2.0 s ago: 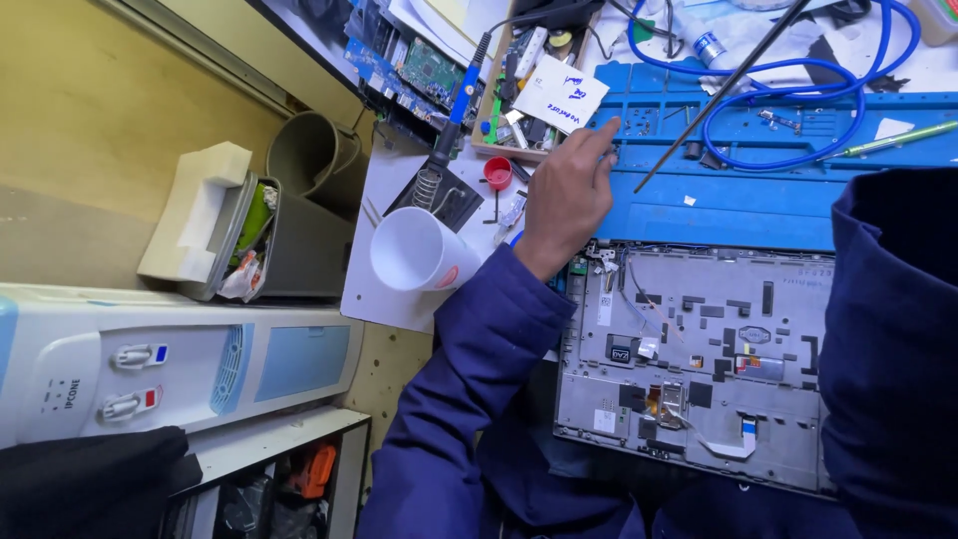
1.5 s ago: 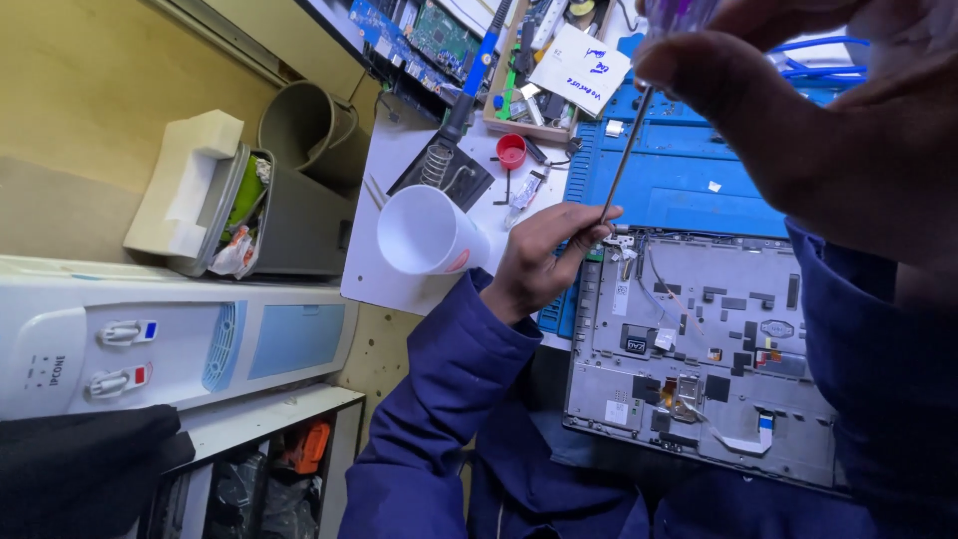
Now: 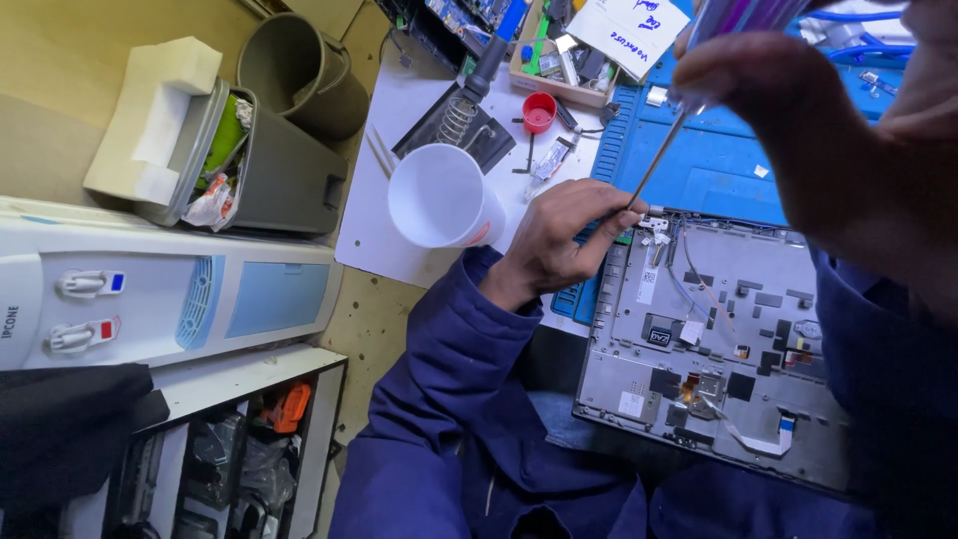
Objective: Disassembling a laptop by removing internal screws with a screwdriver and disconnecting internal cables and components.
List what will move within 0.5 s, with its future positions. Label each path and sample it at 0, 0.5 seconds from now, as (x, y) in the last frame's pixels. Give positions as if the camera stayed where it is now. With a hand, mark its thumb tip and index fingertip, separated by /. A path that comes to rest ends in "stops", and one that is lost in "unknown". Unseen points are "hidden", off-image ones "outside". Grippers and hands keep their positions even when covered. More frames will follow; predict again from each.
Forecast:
right hand: (730, 90)/(700, 80) (739, 109)/outside

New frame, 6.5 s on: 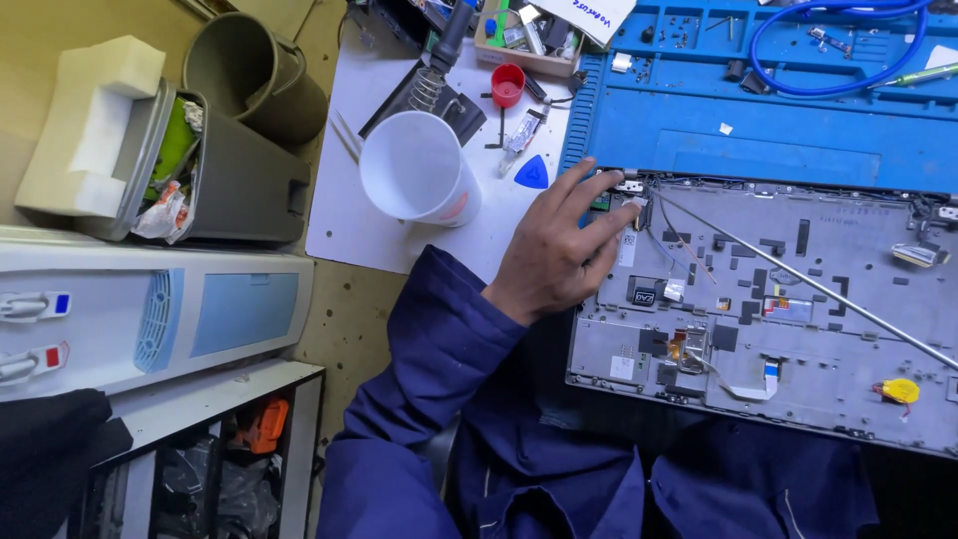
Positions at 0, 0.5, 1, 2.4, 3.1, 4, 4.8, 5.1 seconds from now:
long screwdriver with purple handle: hidden hidden (773, 347) outside (783, 153) (825, 163) stops
small green screwdriver: (921, 76) (921, 76) (921, 76) (921, 76) (921, 76) (957, 100) outside outside
left hand: (612, 231)/(641, 207) (611, 230)/(641, 206) (602, 198)/(631, 164) (609, 190)/(632, 174) (616, 198)/(627, 182) stops

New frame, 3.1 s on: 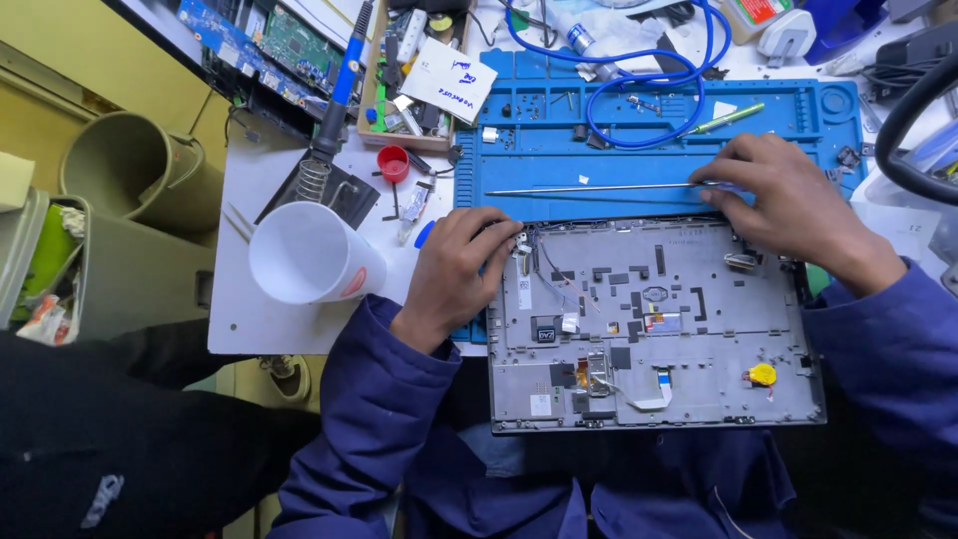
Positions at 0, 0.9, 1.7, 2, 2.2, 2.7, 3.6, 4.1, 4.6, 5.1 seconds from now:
long screwdriver with purple handle: (629, 187) (611, 204) stops
small green screwdriver: (726, 118) (744, 132) (799, 257) (816, 231) (827, 213) (812, 230) (566, 191) (560, 199) (550, 207) (537, 260)
left hand: (511, 241)/(518, 226) (510, 241)/(518, 224) (512, 237)/(518, 221) (511, 236)/(519, 220) (510, 237)/(519, 221) (499, 237)/(514, 206) (523, 247)/(499, 190) (517, 242)/(497, 191) (490, 238)/(490, 190) (480, 238)/(496, 207)
right hand: (705, 195)/(694, 184) (756, 146)/(760, 138) (818, 252)/(802, 236) (842, 233)/(803, 228) (843, 228)/(803, 219) (824, 237)/(806, 220) (576, 194)/(555, 194) (592, 197)/(545, 198) (556, 212)/(543, 204) (545, 268)/(542, 256)

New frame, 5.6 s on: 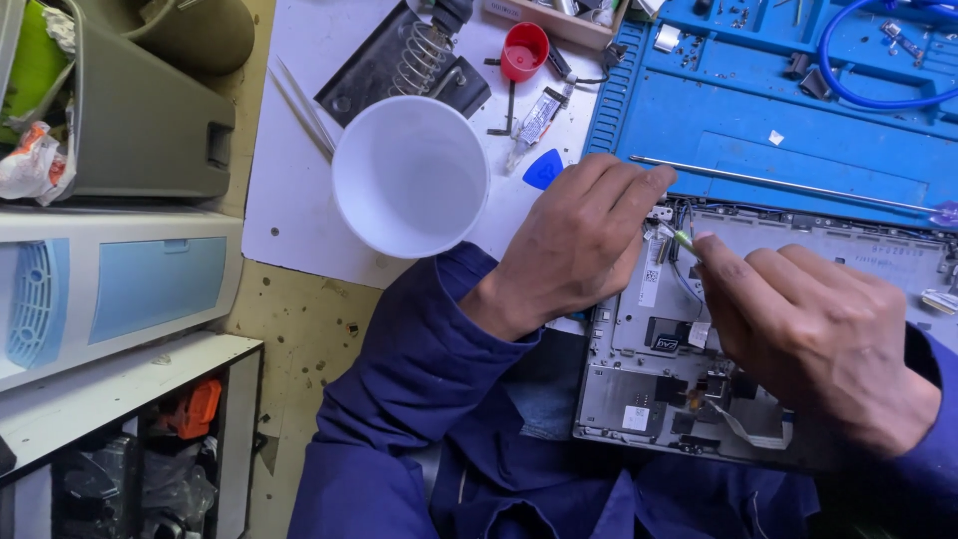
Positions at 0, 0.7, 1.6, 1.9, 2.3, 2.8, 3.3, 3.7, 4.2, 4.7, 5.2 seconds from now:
small green screwdriver: (690, 246) (664, 249) (662, 269) (668, 248) (652, 263) (657, 259) (688, 289) (652, 261) (653, 280) (659, 285) (669, 275)
left hand: (630, 214)/(669, 168) (624, 207)/(669, 165) (641, 224)/(667, 168) (630, 215)/(668, 168) (623, 211)/(664, 176) (630, 213)/(657, 194) (637, 211)/(638, 215) (628, 206)/(643, 203) (611, 209)/(654, 192) (633, 213)/(660, 193) (617, 208)/(673, 133)
right hand: (702, 253)/(708, 250) (690, 278)/(666, 252) (660, 289)/(645, 264) (675, 281)/(654, 260) (648, 290)/(662, 305) (666, 277)/(673, 295) (660, 259)/(672, 258) (654, 281)/(661, 287) (633, 351)/(632, 282) (651, 340)/(644, 303) (657, 297)/(653, 273)

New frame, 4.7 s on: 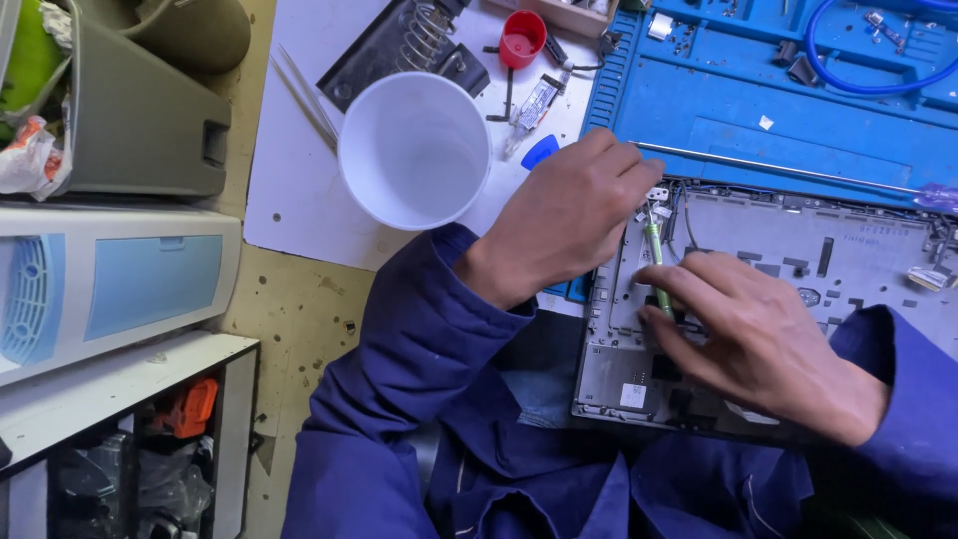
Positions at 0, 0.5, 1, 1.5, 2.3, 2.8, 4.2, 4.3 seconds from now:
small green screwdriver: (657, 260) (667, 249) (727, 212) (692, 169) (691, 179) (697, 185) (689, 172) (675, 188)
left hand: (631, 191)/(657, 170) (616, 187)/(671, 109) (613, 191)/(638, 175) (615, 194)/(647, 185) (610, 200)/(644, 190) (612, 191)/(639, 182) (626, 198)/(636, 181) (627, 199)/(630, 184)
right hand: (650, 314)/(643, 278) (655, 271)/(652, 247) (693, 237)/(667, 230) (662, 224)/(670, 207) (657, 222)/(658, 207) (664, 227)/(661, 210) (657, 194)/(677, 206) (660, 188)/(684, 222)

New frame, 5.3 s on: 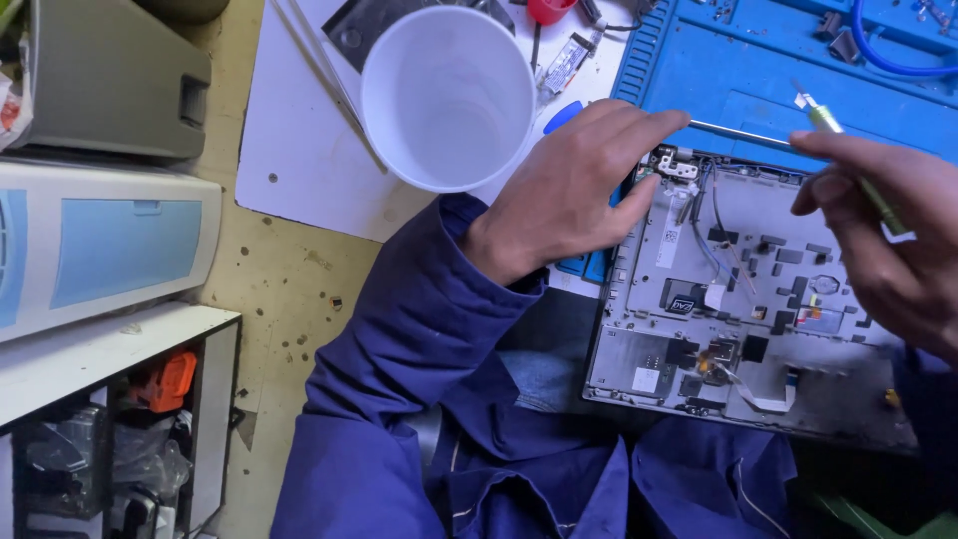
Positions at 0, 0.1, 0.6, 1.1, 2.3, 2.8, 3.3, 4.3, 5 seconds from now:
small green screwdriver: (856, 165) (893, 169) (785, 210) (745, 189) (693, 224) (700, 196) (747, 211) (953, 442) outside
opened laptop chassis: (793, 310) (793, 310) (793, 310) (793, 310) (793, 310) (793, 310) (793, 310) (812, 307) (791, 298)
left hand: (657, 174)/(686, 112) (659, 166)/(687, 116) (682, 182)/(698, 146) (628, 149)/(654, 170) (655, 152)/(661, 161) (652, 134)/(662, 165) (670, 140)/(664, 162) (680, 154)/(687, 167) (774, 173)/(752, 167)
right hand: (830, 180)/(802, 140) (851, 181)/(844, 145) (763, 238)/(747, 179) (779, 226)/(747, 187) (715, 230)/(679, 198) (711, 214)/(722, 230) (715, 201)/(731, 202) (930, 455)/(930, 424) outside/(950, 465)

